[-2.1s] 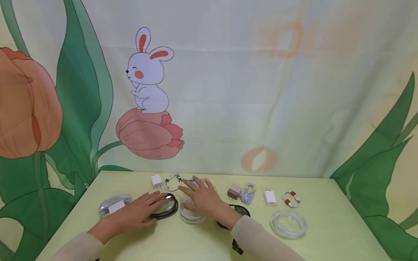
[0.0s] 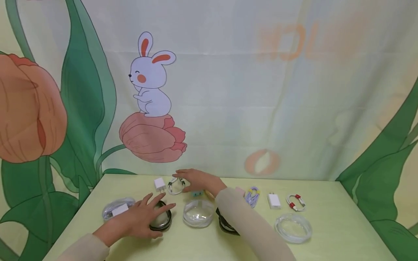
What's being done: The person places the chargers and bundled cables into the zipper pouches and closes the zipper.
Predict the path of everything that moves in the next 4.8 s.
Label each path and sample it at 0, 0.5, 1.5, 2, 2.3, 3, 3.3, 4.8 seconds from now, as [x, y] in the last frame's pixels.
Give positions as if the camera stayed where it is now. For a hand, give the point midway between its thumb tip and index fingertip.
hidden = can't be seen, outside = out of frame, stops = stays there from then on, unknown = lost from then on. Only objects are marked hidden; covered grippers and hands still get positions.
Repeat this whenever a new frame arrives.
white coiled cable with dark green ties: [176, 186] [176, 185] [174, 188] [174, 190] [175, 190] [175, 188] [171, 190] [165, 210]
left hand: [170, 209] [166, 210] [164, 204] [165, 203] [165, 203] [165, 203] [165, 203] [161, 205]
right hand: [176, 178] [177, 177] [172, 183] [174, 185] [174, 185] [175, 181] [173, 184] [167, 207]

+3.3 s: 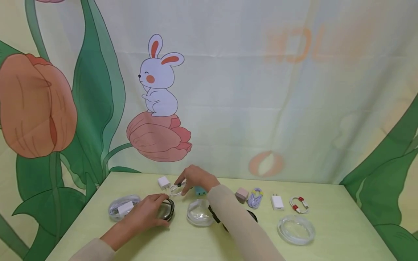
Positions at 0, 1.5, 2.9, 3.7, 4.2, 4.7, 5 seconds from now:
white coiled cable with dark green ties: [176, 189] [169, 208] hidden hidden hidden [165, 215] [165, 215]
right hand: [177, 184] [171, 206] [165, 196] [168, 204] [166, 204] [169, 188] [168, 180]

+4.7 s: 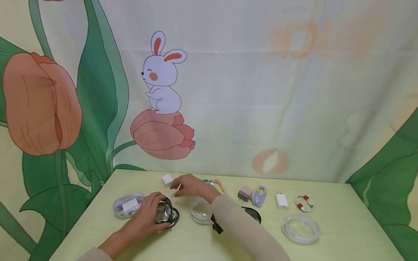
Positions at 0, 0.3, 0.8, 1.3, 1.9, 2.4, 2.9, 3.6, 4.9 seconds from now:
white square charger: [167, 180] [167, 180] [170, 185] [171, 185] [170, 185] [171, 184] [174, 181] [171, 198] [167, 212]
right hand: [172, 186] [172, 177] [172, 181] [174, 182] [173, 181] [173, 179] [175, 176] [174, 195] [178, 188]

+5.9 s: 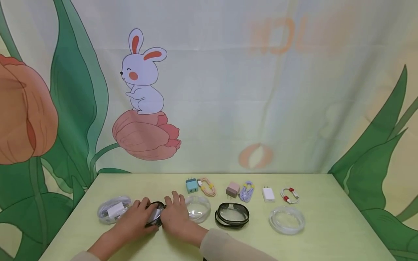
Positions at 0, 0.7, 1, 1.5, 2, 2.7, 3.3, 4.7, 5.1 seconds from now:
right hand: [168, 211] [165, 211] [168, 208] [167, 215] [166, 210] [165, 209] [163, 211] [167, 203] [169, 201]

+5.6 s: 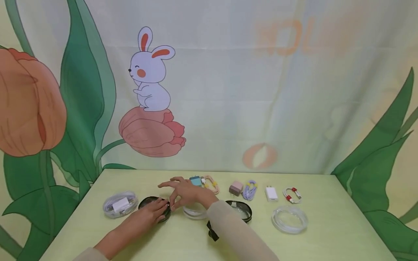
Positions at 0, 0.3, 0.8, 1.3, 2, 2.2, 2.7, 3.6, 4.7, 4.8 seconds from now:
left hand: [167, 203] [165, 200] [163, 202] [163, 202] [161, 206] [159, 204] [182, 196] [197, 203] [200, 205] [201, 203]
right hand: [172, 201] [172, 201] [170, 202] [167, 204] [196, 187] [203, 185] [209, 182] [207, 181] stops

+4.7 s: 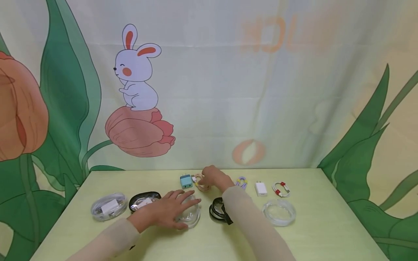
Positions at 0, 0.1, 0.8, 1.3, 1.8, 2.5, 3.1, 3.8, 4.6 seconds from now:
pink coiled cable with yellow ties: [201, 182] [200, 182] [199, 181] [198, 180] [198, 179] [199, 177] [198, 177] [195, 180] [196, 192]
left hand: [192, 203] [192, 201] [190, 196] stops
right hand: [198, 177] [198, 177] [200, 180] [201, 178] [199, 179] [200, 175] [198, 173] [195, 177] [192, 190]

